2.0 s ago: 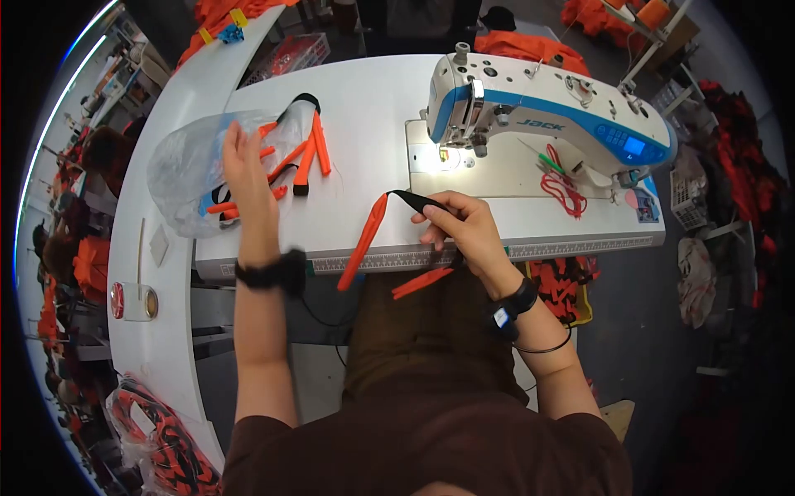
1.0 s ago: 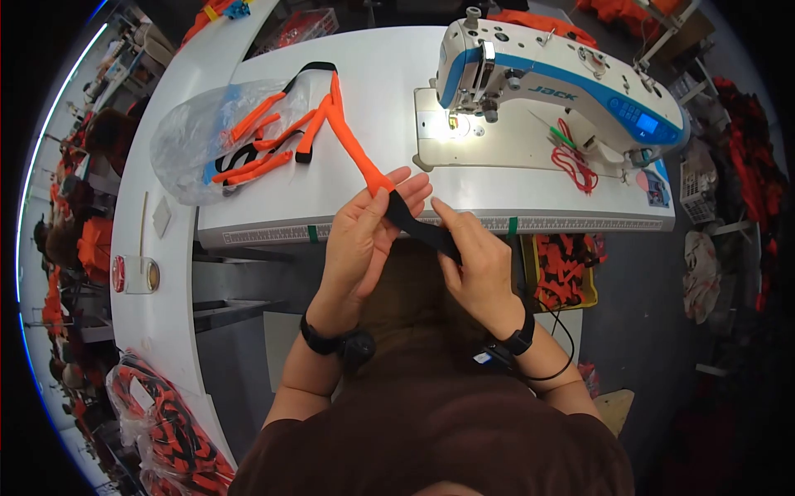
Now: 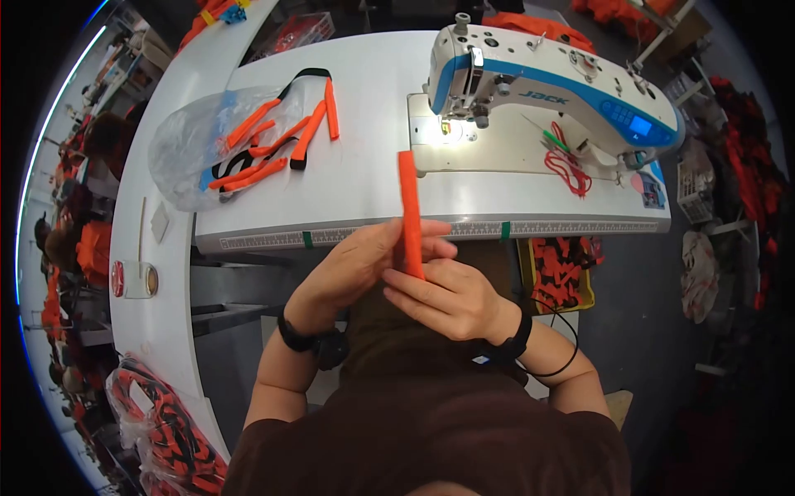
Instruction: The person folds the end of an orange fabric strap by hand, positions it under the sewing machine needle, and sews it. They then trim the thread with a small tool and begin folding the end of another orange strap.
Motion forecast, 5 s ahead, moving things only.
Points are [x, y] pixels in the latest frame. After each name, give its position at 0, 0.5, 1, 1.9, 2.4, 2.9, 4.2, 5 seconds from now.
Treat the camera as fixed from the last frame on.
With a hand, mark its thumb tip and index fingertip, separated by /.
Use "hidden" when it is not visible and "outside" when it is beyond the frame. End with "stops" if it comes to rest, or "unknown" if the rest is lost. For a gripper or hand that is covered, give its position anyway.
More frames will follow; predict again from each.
orange and black fabric strap: [414, 254] [387, 228] [399, 224] [410, 238] [410, 240] [413, 237] [399, 251] [409, 272]
left hand: [396, 213]/[435, 224] [389, 200]/[396, 189] [394, 209]/[393, 200] [398, 232]/[412, 209] [397, 237]/[415, 215] [390, 249]/[413, 235] [388, 249]/[386, 239] [383, 264]/[389, 252]
right hand: [416, 300]/[399, 286] [430, 251]/[422, 233] [403, 212]/[412, 212] [420, 207]/[410, 211] [425, 211]/[412, 211] [415, 237]/[408, 243] [401, 248]/[394, 235] [405, 244]/[381, 242]

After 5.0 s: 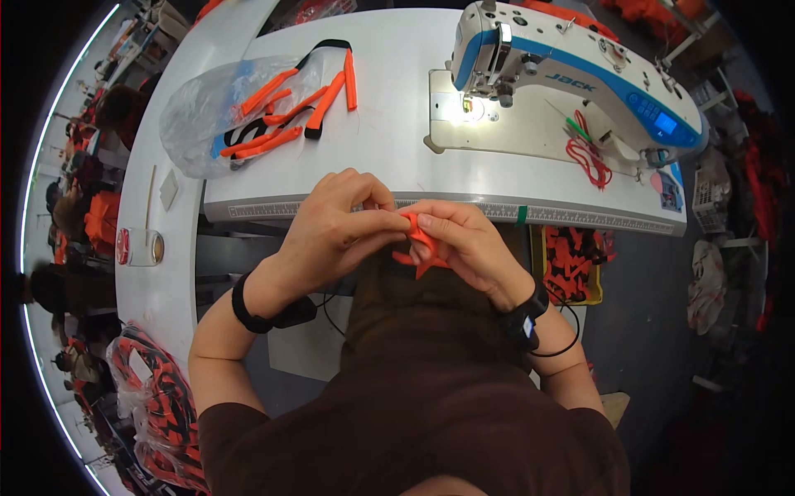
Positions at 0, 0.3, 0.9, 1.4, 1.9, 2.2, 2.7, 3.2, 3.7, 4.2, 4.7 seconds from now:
orange and black fabric strap: [421, 248] [426, 259] [421, 249] [419, 260] [423, 255] [423, 252] [414, 216] [412, 215] [415, 208] [410, 212] [412, 222]
left hand: [394, 237]/[402, 225] [397, 241]/[396, 228] [394, 216]/[395, 206] [392, 227]/[392, 216] [398, 221]/[397, 204] [402, 226]/[399, 208] [405, 218]/[397, 206] [401, 224]/[397, 210] [409, 220]/[403, 204] [418, 227]/[409, 214] [402, 229]/[405, 221]
right hand: [419, 218]/[394, 214] [419, 221]/[407, 221] [422, 220]/[411, 211] [413, 228]/[403, 218] [415, 226]/[406, 217] [412, 227]/[409, 216] [414, 224]/[412, 209] [415, 224]/[410, 205] [420, 218]/[420, 193] [423, 223]/[419, 202] [418, 220]/[415, 222]

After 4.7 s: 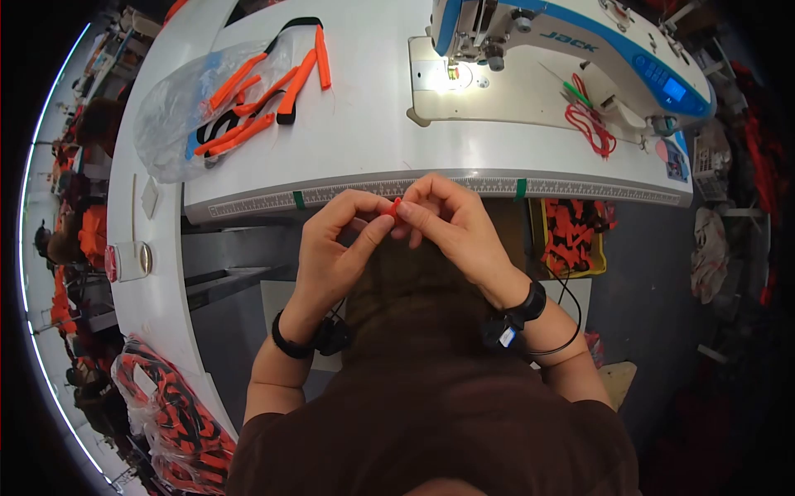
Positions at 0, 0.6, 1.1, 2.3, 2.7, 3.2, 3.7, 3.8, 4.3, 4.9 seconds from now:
orange and black fabric strap: [396, 208] [392, 233] [382, 231] [377, 222] [380, 221] [380, 236] [386, 251] [388, 254] [391, 265] [408, 257]
left hand: [386, 217]/[388, 208] [386, 245]/[384, 246] [389, 254]/[389, 250] [389, 246]/[386, 239] [383, 238]/[379, 229] [365, 237]/[372, 217] [373, 256]/[375, 246] [377, 259]/[374, 253] [387, 264]/[383, 253] [395, 266]/[400, 261]
right hand: [403, 207]/[400, 207] [403, 245]/[406, 243] [404, 248]/[404, 248] [395, 240]/[395, 241] [387, 240]/[397, 237] [387, 246]/[382, 225] [387, 264]/[384, 246] [390, 267]/[386, 251] [397, 272]/[396, 263] [412, 266]/[411, 254]

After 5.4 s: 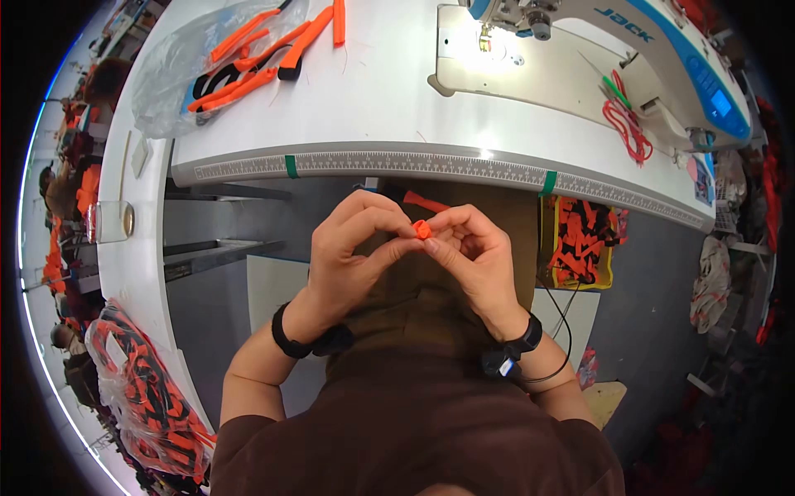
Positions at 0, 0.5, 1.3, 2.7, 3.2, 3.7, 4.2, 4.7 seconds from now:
orange and black fabric strap: [421, 228] [422, 229] [421, 232] [410, 263] [413, 262] [412, 259] [406, 270] [415, 257]
left hand: [415, 244]/[406, 231] [415, 231]/[408, 222] [415, 234]/[402, 230] [388, 252]/[388, 244] [397, 283]/[399, 264] [386, 266]/[386, 249] [391, 263]/[391, 252] [397, 273]/[391, 258]
right hand: [425, 241]/[428, 223] [425, 240]/[429, 221] [427, 244]/[419, 211] [415, 262]/[405, 217] [417, 266]/[413, 217] [421, 264]/[420, 215] [416, 264]/[414, 232] [420, 250]/[422, 248]

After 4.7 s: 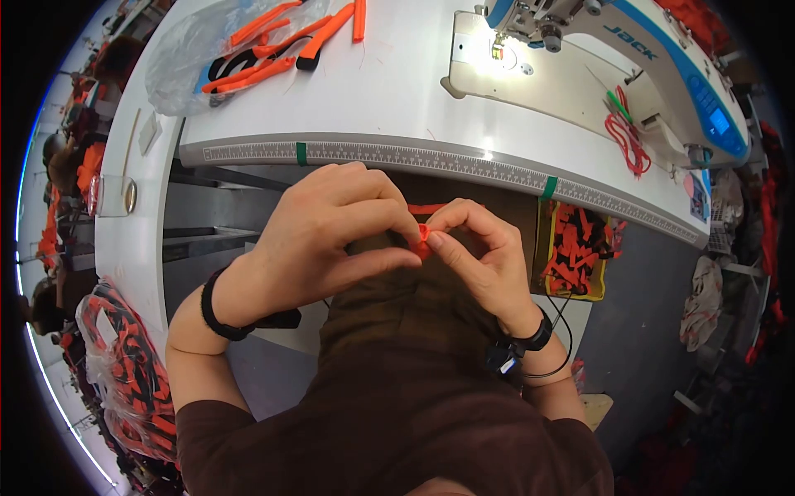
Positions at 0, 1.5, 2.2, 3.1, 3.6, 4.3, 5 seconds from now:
orange and black fabric strap: [422, 243] [422, 239] [427, 231] [421, 242] [417, 237] [435, 224] [430, 245]
left hand: [404, 257]/[401, 240] [418, 238]/[403, 226] [415, 232]/[407, 223] [408, 235]/[412, 220] [408, 229]/[407, 207] [415, 221]/[421, 207] [429, 225]/[424, 212]
right hand: [426, 238]/[428, 236] [425, 238]/[423, 222] [433, 228]/[424, 212] [428, 237]/[425, 225] [426, 233]/[423, 226] [438, 225]/[438, 206] [441, 231]/[439, 211]

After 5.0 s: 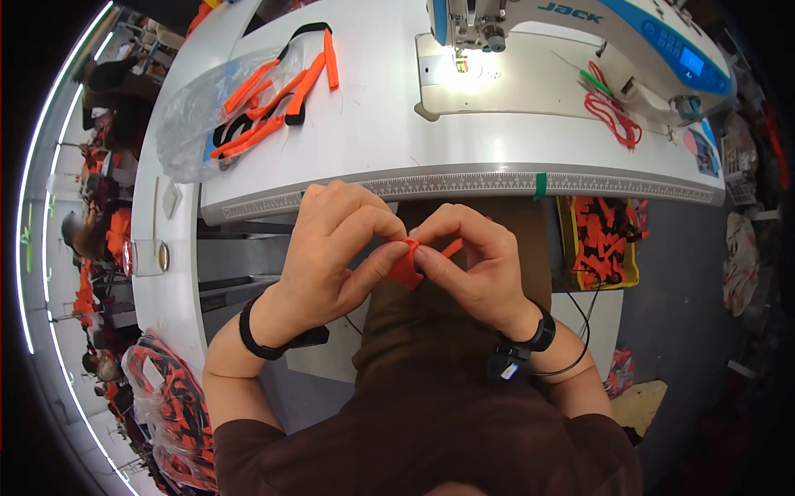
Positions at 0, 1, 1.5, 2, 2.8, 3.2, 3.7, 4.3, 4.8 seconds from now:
orange and black fabric strap: [407, 264] [397, 227] [404, 240] [403, 243] [406, 252] [409, 245] [415, 253] [418, 248] [414, 254]
left hand: [402, 247]/[394, 237] [406, 241]/[386, 223] [401, 239]/[380, 245] [388, 247]/[387, 244] [399, 252]/[383, 248] [402, 252]/[390, 241] stops
right hand: [416, 251]/[411, 233] [413, 241]/[398, 207] [400, 255]/[393, 221] [407, 245]/[402, 233] [407, 252]/[402, 235] [410, 248]/[406, 229] [415, 245]/[413, 224] [419, 242]/[418, 220] [414, 238]/[408, 219]

